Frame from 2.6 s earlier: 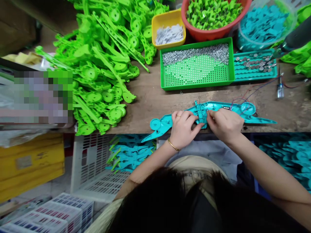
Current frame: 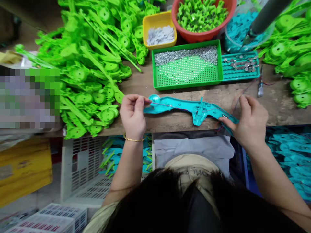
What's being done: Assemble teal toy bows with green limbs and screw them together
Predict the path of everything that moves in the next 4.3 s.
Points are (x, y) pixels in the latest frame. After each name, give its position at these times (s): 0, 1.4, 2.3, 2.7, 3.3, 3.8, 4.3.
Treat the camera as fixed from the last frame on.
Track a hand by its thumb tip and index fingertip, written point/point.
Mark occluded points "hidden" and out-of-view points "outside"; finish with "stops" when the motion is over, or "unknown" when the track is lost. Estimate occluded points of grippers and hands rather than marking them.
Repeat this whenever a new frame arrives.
teal toy bow body with wires: (200, 110) (201, 108) (227, 101) stops
green bow limb half: (105, 76) (105, 76) (105, 76) (110, 78) (159, 101) (158, 105) (152, 111)
left hand: (143, 98)/(142, 101) (149, 116)/(149, 116) (133, 111)/(128, 100) (114, 91)/(121, 88) (172, 115)/(173, 108) (177, 116)/(179, 106) (160, 112)/(160, 109)
right hand: (221, 119)/(241, 96) (225, 101)/(224, 79) (161, 114)/(155, 114) (208, 79)/(207, 79) (199, 94)/(196, 93) (199, 95)/(196, 94) (170, 106)/(173, 106)

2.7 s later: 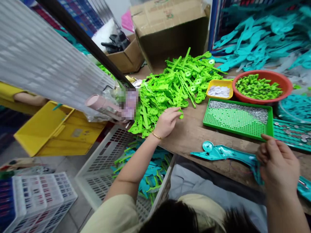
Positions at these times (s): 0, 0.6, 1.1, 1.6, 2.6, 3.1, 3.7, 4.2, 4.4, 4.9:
green bow limb half: (179, 107) (206, 133) (201, 135) (200, 140) (194, 134) (194, 133) (200, 139) stops
left hand: (179, 115)/(183, 115) (212, 150)/(215, 144) (215, 152)/(218, 144) (207, 143)/(206, 141) (189, 129)/(189, 131) (187, 134)/(192, 131) (196, 133)/(196, 134) (194, 134)/(196, 133) (198, 134)/(196, 134) (198, 133)/(196, 133)
right hand: (263, 136)/(260, 134) (245, 142)/(240, 139) (243, 142)/(238, 139) (214, 141)/(214, 141) (200, 141)/(198, 140) (198, 142)/(197, 141) (205, 138)/(204, 141) (203, 142)/(205, 143) (199, 139)/(204, 140) (203, 140)/(207, 142)

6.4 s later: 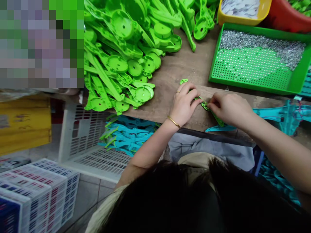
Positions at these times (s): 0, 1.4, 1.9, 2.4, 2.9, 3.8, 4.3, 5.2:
green bow limb half: (205, 105) (205, 109) (206, 110) (208, 110) (208, 107) (206, 105) stops
left hand: (202, 98)/(198, 99) (207, 115)/(213, 114) (207, 116)/(213, 115) (206, 116)/(212, 115) (227, 119)/(228, 115) (241, 130)/(238, 114) (240, 129)/(237, 115) (238, 125)/(237, 114)
right hand: (209, 103)/(211, 104) (219, 116)/(215, 119) (230, 114)/(229, 117) (238, 115)/(237, 117) (238, 115)/(234, 117) (247, 110)/(245, 112) (263, 108)/(260, 111) (273, 113)/(263, 113)

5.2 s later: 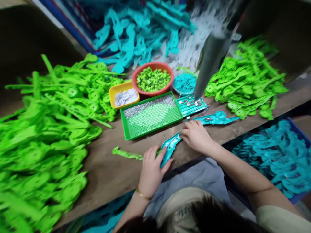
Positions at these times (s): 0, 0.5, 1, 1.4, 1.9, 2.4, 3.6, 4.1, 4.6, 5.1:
green bow limb half: (138, 157) (142, 155) (142, 155) (142, 155) (142, 156) (129, 155) (134, 160) (92, 188) (92, 188) (130, 166)
clear plastic blade insert: hidden hidden hidden (238, 118) (178, 140) (127, 158) (134, 161) (113, 177) (113, 177) (138, 163)
green bow limb cover: (87, 115) (87, 115) (87, 115) (87, 115) (87, 115) (87, 115) (92, 115) (71, 140) (125, 159) (144, 154)

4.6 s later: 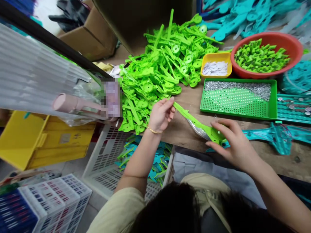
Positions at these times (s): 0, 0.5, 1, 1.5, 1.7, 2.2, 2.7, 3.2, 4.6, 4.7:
teal toy bow body with wires: (280, 136) (280, 136) (280, 136) (280, 136) (280, 136) (281, 134) (283, 132) (284, 136) (296, 139) (302, 139)
green bow limb half: (202, 131) (202, 131) (204, 130) (208, 129) (210, 129) (207, 125) (208, 122) (205, 124) (207, 124) (208, 124)
clear plastic blade insert: (198, 131) (200, 132) (200, 132) (203, 133) (206, 135) (202, 133) hidden hidden (201, 127) (200, 127)
green bow limb cover: (199, 123) (204, 128) (204, 129) (207, 129) (208, 130) (204, 126) (201, 123) (205, 123) (208, 123) (208, 122)
left hand: (177, 96)/(171, 107) (182, 109)/(183, 109) (187, 113)/(185, 112) (194, 116)/(188, 114) (206, 125)/(194, 120) (204, 125)/(193, 121) (194, 116)/(189, 113) (210, 135)/(208, 127) (238, 152)/(230, 143) (236, 150)/(229, 145)
right hand: (209, 140)/(211, 123) (213, 140)/(211, 130) (213, 141)/(212, 132) (217, 144)/(216, 133) (211, 142)/(216, 128) (203, 136)/(213, 140) (192, 122)/(192, 126) (208, 137)/(210, 136) (212, 121)/(219, 122) (210, 125)/(216, 123)

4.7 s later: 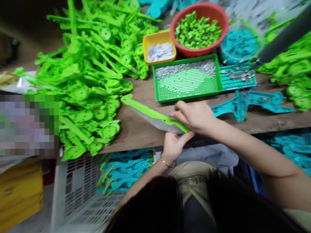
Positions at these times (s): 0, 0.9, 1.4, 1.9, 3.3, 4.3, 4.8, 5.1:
teal toy bow body with wires: (241, 104) (223, 118) (223, 118) (223, 118) (204, 120) (218, 122) stops
green bow limb half: (156, 116) (184, 117) stops
clear plastic blade insert: (155, 122) (163, 122) stops
green bow limb cover: (157, 115) (185, 115) stops
green bow limb half: hidden hidden (282, 72) outside (258, 117) (277, 116) stops
left hand: (197, 132)/(193, 129) (164, 128)/(158, 126) (274, 74)/(273, 77) outside (241, 137)/(248, 125) (292, 140)/(286, 133) (298, 128)/(284, 129) (293, 116)/(279, 115)
right hand: (166, 116)/(177, 112) (281, 88)/(275, 90) outside (271, 134)/(263, 130) (254, 139)/(249, 136) (268, 137)/(285, 123) (288, 122)/(276, 110) (294, 115)/(285, 113)

